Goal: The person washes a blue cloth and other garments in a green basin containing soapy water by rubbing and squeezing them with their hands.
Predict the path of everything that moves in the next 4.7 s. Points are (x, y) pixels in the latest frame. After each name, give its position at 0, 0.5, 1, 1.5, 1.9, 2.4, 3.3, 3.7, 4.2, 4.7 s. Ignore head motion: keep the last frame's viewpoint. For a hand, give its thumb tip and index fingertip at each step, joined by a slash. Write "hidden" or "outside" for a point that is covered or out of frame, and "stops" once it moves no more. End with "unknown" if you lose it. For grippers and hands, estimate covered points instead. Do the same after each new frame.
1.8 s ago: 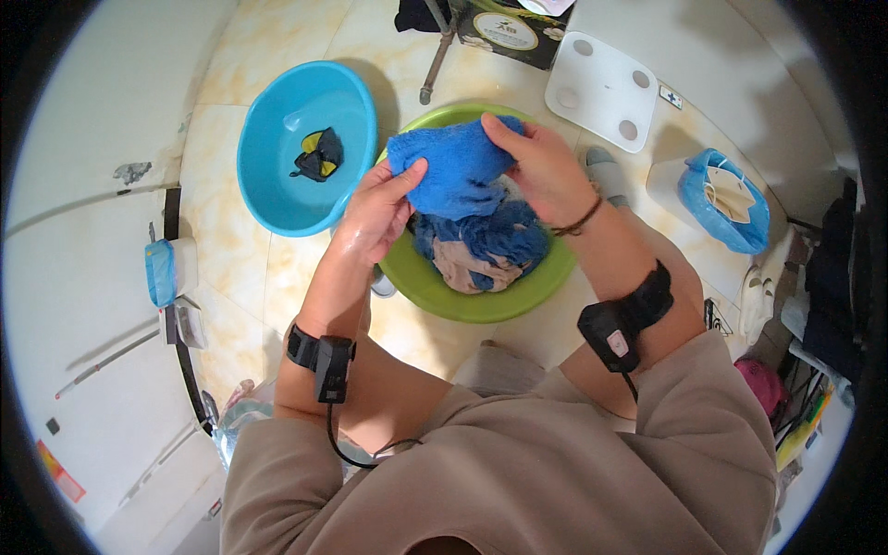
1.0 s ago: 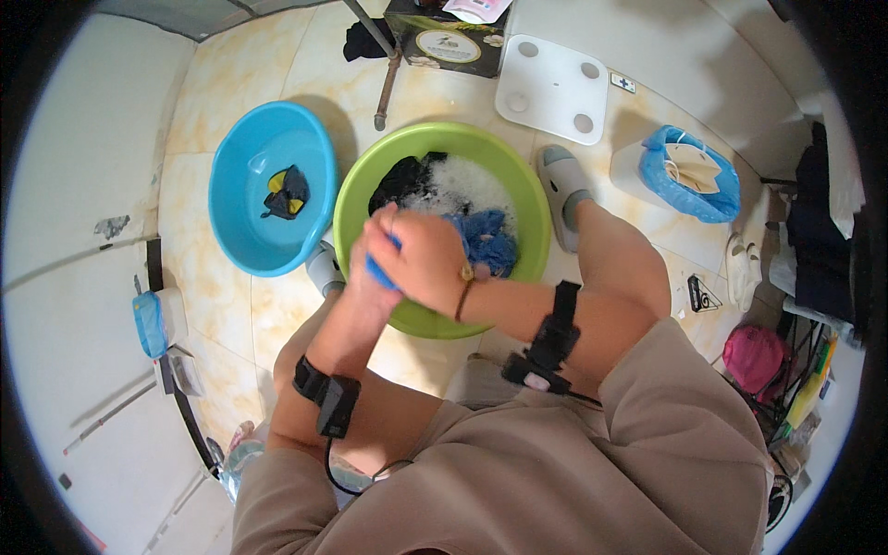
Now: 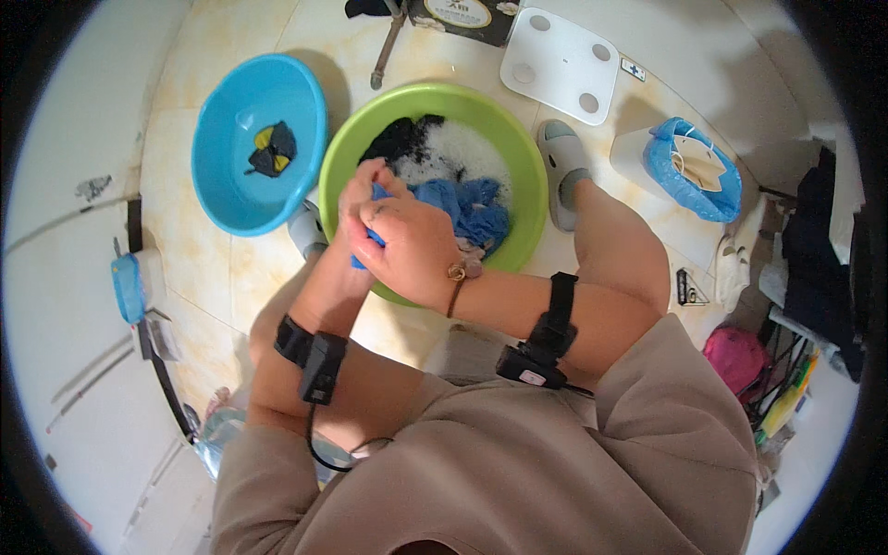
blue cloth: (430, 208) (388, 207) (385, 184) (432, 223) (414, 216) (411, 213) (404, 221) (404, 225) (427, 219) (420, 214)
left hand: (378, 182)/(403, 174) (402, 175)/(430, 170) (364, 151)/(379, 148) (374, 195)/(409, 176) (400, 172)/(433, 171) (393, 174)/(417, 181) (400, 175)/(420, 182) (396, 173)/(414, 178) (414, 186)/(431, 188) (407, 173)/(427, 191)
right hand: (363, 204)/(385, 216) (373, 167)/(389, 182) (382, 202)/(380, 169) (380, 231)/(374, 209) (386, 172)/(406, 186) (378, 231)/(389, 226) (395, 187)/(406, 197) (393, 198)/(403, 210) (430, 172)/(428, 191) (409, 215)/(405, 237)

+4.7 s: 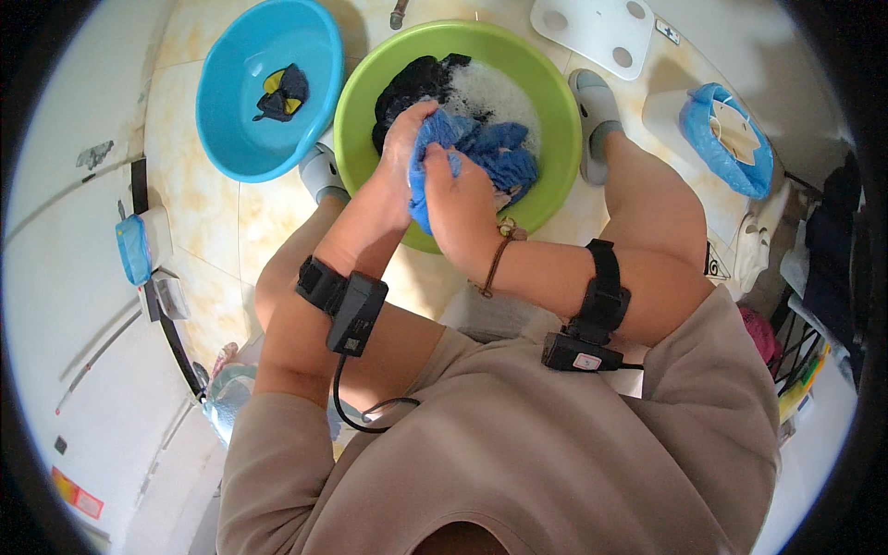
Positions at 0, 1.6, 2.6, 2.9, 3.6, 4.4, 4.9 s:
blue cloth: (447, 150) (432, 162) (460, 150) (464, 154) (448, 146) (437, 155) (449, 151)
left hand: (432, 105)/(455, 125) (408, 118)/(431, 131) (435, 122)/(451, 139) (451, 131)/(466, 153) (418, 107)/(434, 122) (417, 121)/(428, 121) (428, 129)/(440, 125)
right hand: (435, 149)/(429, 175) (436, 133)/(430, 154) (458, 148)/(444, 175) (472, 130)/(450, 151) (444, 134)/(436, 151) (445, 122)/(436, 138) (439, 153)/(424, 172)

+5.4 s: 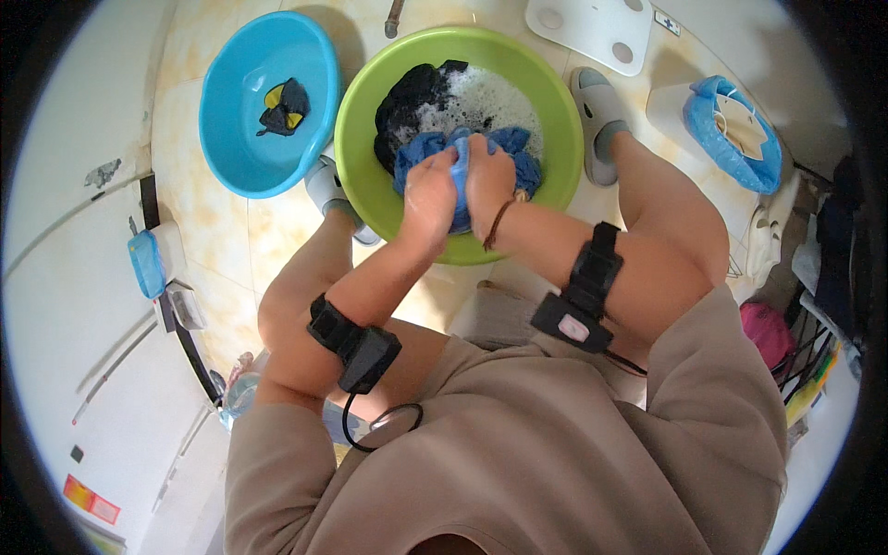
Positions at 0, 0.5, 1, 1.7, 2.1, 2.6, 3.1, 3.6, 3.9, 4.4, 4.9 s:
blue cloth: (459, 169) (463, 167) (438, 170) (437, 163) (449, 151) (436, 173) (462, 165) (461, 164) (460, 166) (439, 149) (476, 154)
left hand: (451, 152)/(462, 161) (451, 142)/(459, 151) (424, 135)/(440, 128) (431, 137)/(449, 132) (399, 136)/(420, 138) (419, 137)/(437, 136) (459, 153)/(470, 149) (454, 133)/(476, 135) (448, 132)/(454, 130) (431, 142)/(436, 127) (443, 142)/(454, 108)
right hand: (478, 138)/(466, 155) (466, 125)/(457, 149) (449, 126)/(443, 146) (451, 121)/(442, 140) (418, 150)/(414, 172) (437, 148)/(433, 163) (476, 120)/(469, 137) (470, 112)/(462, 133) (468, 129)/(467, 138) (467, 156)/(462, 126) (458, 126)/(447, 106)

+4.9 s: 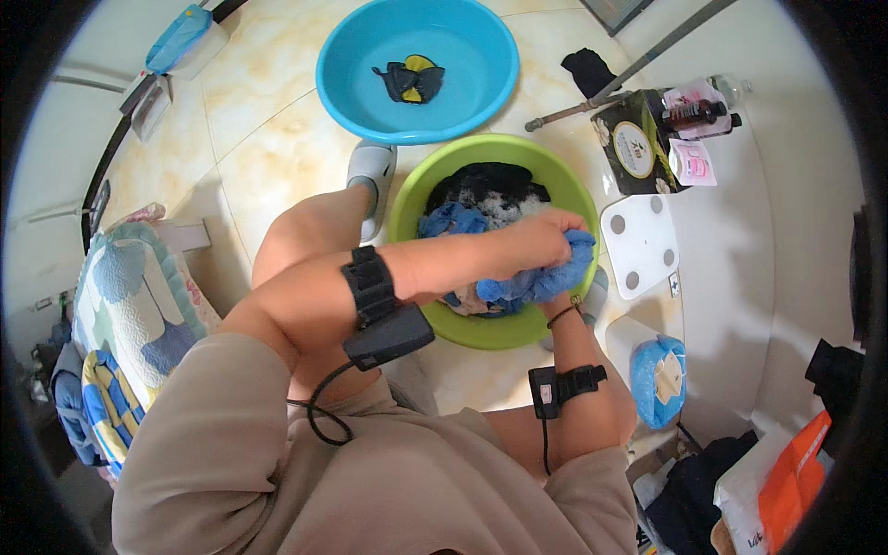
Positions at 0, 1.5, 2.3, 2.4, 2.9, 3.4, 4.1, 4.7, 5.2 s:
blue cloth: (541, 275) (489, 223) (501, 260) (494, 261) (501, 256) (521, 269) (505, 248) (521, 248) (501, 254)
left hand: (558, 260)/(582, 251) (490, 186)/(495, 184) (529, 211)/(519, 228) (540, 219)/(525, 237) (531, 211)/(526, 225) (554, 236)/(553, 244) (500, 211)/(477, 197) (532, 238)/(522, 232) (492, 197)/(484, 192)
right hand: (534, 243)/(537, 223) (485, 251)/(497, 241) (507, 258)/(513, 250) (492, 265)/(498, 258) (547, 239)/(528, 247) (574, 233)/(544, 246) (527, 239)/(517, 240) (555, 235)/(557, 236) (540, 267)/(545, 247)

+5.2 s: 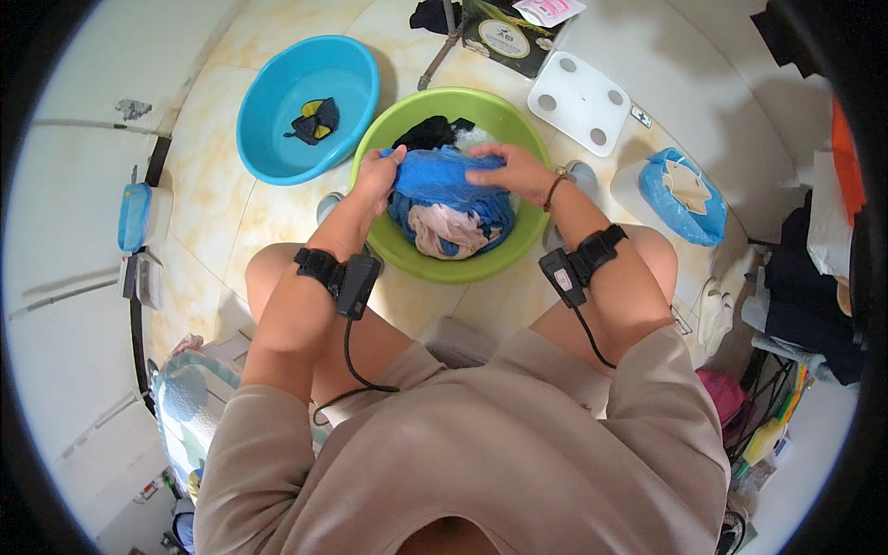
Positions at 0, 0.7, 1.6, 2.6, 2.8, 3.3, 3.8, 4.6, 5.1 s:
blue cloth: (444, 180) (464, 170) (439, 76) (452, 157) (432, 148) (443, 161) (450, 164) (463, 167) (460, 162)
left hand: (404, 146)/(402, 148) (436, 152)/(437, 150) outside (411, 114)/(426, 125) (415, 102)/(437, 119) (430, 116)/(447, 121) (443, 120)/(457, 129) (449, 130)/(468, 141) (428, 126)/(438, 143)
right hand: (476, 165)/(474, 150) (497, 147)/(497, 147) outside (464, 108)/(472, 112) (417, 119)/(423, 134) (435, 105)/(440, 123) (456, 100)/(453, 120) (466, 101)/(461, 123) (437, 142)/(435, 163)

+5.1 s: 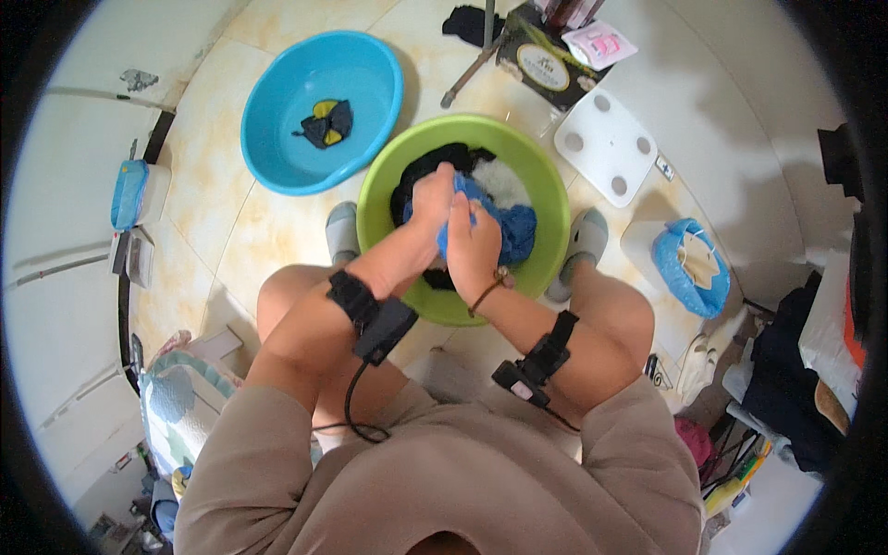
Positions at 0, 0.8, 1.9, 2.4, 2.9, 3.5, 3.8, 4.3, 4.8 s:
blue cloth: (479, 219) (469, 220) (488, 224) (485, 228) (480, 219) (452, 224) (466, 243) (467, 240) (477, 244)
left hand: (449, 172)/(457, 191) (465, 178)/(471, 201) (441, 162)/(444, 180) (428, 172)/(427, 168) (465, 189)/(450, 197) (499, 199)/(497, 209) (478, 167)/(485, 184) (480, 172)/(482, 187) (490, 172)/(489, 186)
right hand: (459, 199)/(452, 215) (486, 181)/(469, 203) (459, 193)/(442, 206) (448, 194)/(436, 206) (456, 205)/(444, 213) (500, 184)/(500, 200) (493, 195)/(476, 202) (494, 200)/(483, 210) (501, 202)/(489, 211)

